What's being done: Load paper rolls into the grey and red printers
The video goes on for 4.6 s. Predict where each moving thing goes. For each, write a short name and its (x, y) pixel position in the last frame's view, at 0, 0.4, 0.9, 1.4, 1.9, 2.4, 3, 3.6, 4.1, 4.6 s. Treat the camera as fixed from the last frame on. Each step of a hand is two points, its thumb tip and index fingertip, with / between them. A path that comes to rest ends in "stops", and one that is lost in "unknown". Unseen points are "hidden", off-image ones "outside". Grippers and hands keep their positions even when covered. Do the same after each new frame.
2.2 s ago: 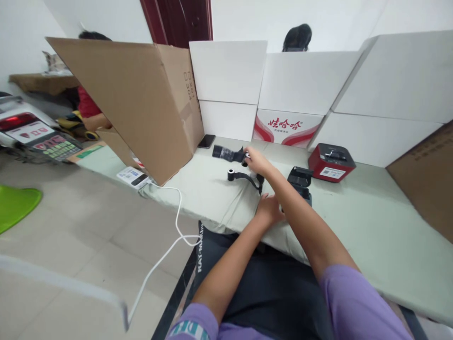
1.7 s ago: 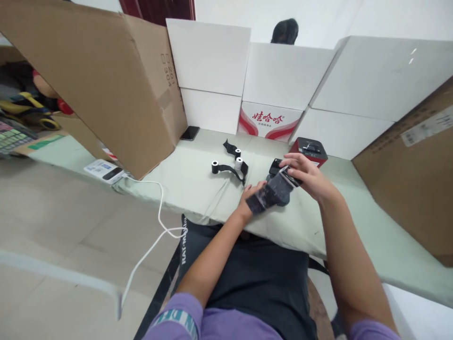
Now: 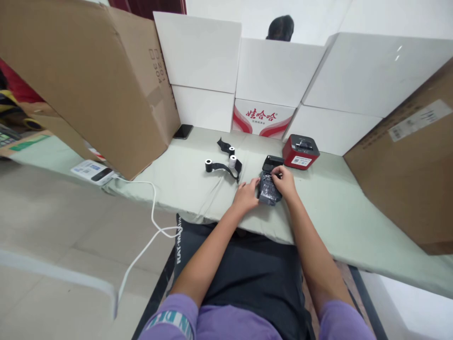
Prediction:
left hand: (263, 199)/(262, 179) (264, 200)/(262, 179) (263, 198)/(261, 179) (266, 198)/(265, 176) (264, 192)/(273, 187) (262, 192)/(274, 192) (263, 193)/(274, 192) (265, 198)/(268, 176) (264, 190)/(268, 188) (263, 195)/(271, 180)
right hand: (272, 175)/(272, 174) (283, 165)/(282, 161) (277, 178)/(275, 170) (274, 177)/(274, 170) (274, 175)/(274, 170) (275, 181)/(273, 167) (279, 184)/(272, 170) (278, 181)/(275, 168) (278, 178)/(280, 162) (277, 181)/(277, 161)

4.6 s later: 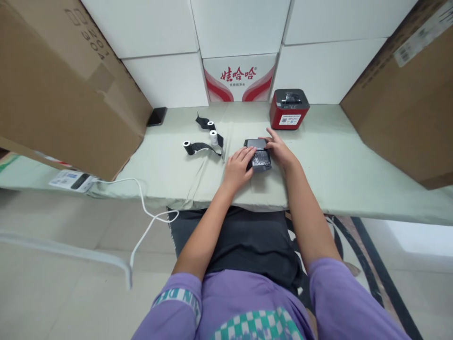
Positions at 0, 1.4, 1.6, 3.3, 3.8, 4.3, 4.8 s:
grey portable printer: (258, 154) (286, 139) (299, 139) stops
red printer with dark lid: (289, 110) (289, 110) (289, 110) (264, 127) (260, 128) (262, 129) (261, 124)
left hand: (251, 166)/(257, 149) (247, 158)/(241, 141) (247, 159)/(243, 142) (257, 139)/(249, 122) (253, 136)/(245, 124) (249, 135)/(248, 132) (249, 134)/(249, 130)
right hand: (265, 148)/(263, 126) (273, 153)/(290, 134) (288, 150)/(306, 135) (266, 139)/(271, 126) (262, 144)/(274, 127) (264, 144)/(274, 128) (270, 139)/(276, 126)

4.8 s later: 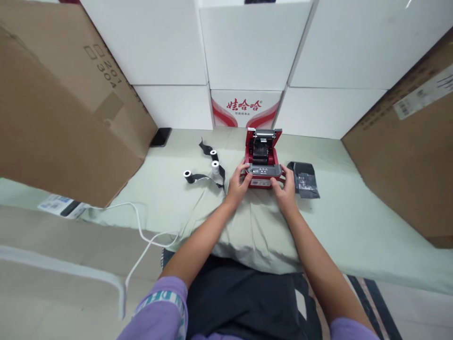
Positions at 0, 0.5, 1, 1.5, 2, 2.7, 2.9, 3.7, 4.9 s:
black paper roll with white end: (189, 177) (189, 177) (189, 177) (189, 177) (189, 177) (189, 177) (189, 177) (186, 173) (261, 164)
thin black paper roll: (261, 153) (261, 153) (261, 153) (265, 158) (263, 154) (204, 139) (198, 140) hidden (202, 161)
right hand: (271, 179)/(278, 165) (278, 178)/(277, 167) (267, 157)/(263, 149) (267, 153)/(261, 155) (265, 160)/(262, 159) (202, 144)/(202, 136) (195, 144)/(197, 139) (187, 177)/(185, 171) (262, 155)/(262, 156)

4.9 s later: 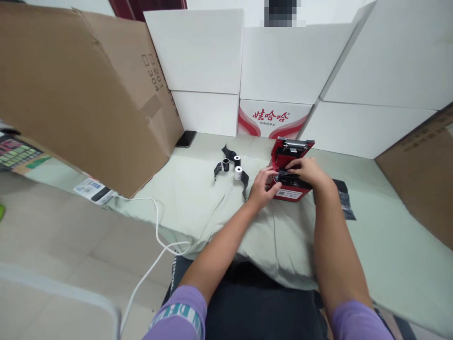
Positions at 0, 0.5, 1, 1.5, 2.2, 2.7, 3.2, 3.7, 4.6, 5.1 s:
red printer with dark lid: (290, 173) (291, 172) (291, 175) (291, 177) (290, 177) (290, 176) (290, 177) (290, 178) (319, 153) (318, 158)
left hand: (280, 183)/(279, 176) (283, 192)/(283, 185) (283, 190)/(287, 183) (282, 189)/(287, 176) (286, 188)/(291, 172) (285, 187)/(289, 176) (283, 187)/(284, 168) (285, 187)/(283, 168) (324, 167)/(310, 141) (316, 197)/(313, 173)
right hand: (289, 166)/(288, 167) (312, 149)/(308, 141) (318, 151)/(307, 150) unknown

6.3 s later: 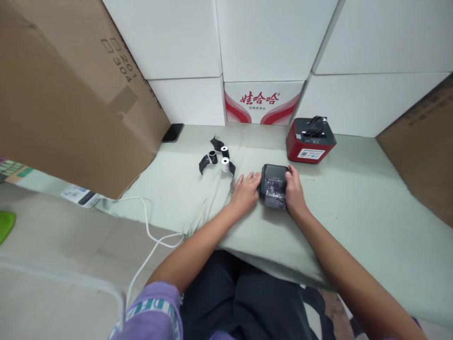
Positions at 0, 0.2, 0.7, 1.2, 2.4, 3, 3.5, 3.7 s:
paper roll with long black printed tail: hidden hidden hidden (278, 174) (211, 153) (192, 205) (194, 201) (195, 193)
right hand: (286, 170)/(286, 163) (286, 172)/(284, 163) (288, 173)/(284, 162) (288, 166)/(287, 167) (215, 163)/(205, 145) (190, 199)/(189, 196) (194, 202)/(187, 197) (197, 192)/(190, 187)

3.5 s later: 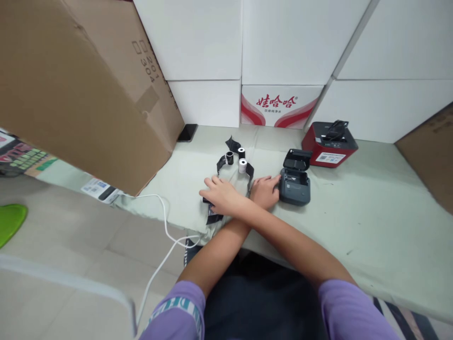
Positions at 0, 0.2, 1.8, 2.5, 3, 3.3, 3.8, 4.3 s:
grey portable printer: (295, 181) (295, 181) (295, 181) (295, 181) (295, 181) (286, 187) (291, 182) (296, 186)
paper roll with long black printed tail: (211, 201) (212, 193) (224, 180) stops
white paper roll with short black tail: (241, 153) (241, 153) (241, 153) (246, 150) (260, 142) (271, 135) (318, 169) (306, 167)
left hand: (274, 189)/(280, 176) (274, 190)/(280, 176) (275, 189)/(278, 175) (274, 189)/(276, 186) (273, 189)/(276, 187) (273, 190)/(278, 178) (272, 187)/(280, 176) (279, 181)/(282, 173)
right hand: (212, 202)/(205, 196) (215, 192)/(208, 187) (222, 183)/(222, 174) (240, 150)/(241, 161) (250, 145)/(256, 139) (266, 129)/(273, 124) (351, 151)/(309, 160) (305, 161)/(303, 157)

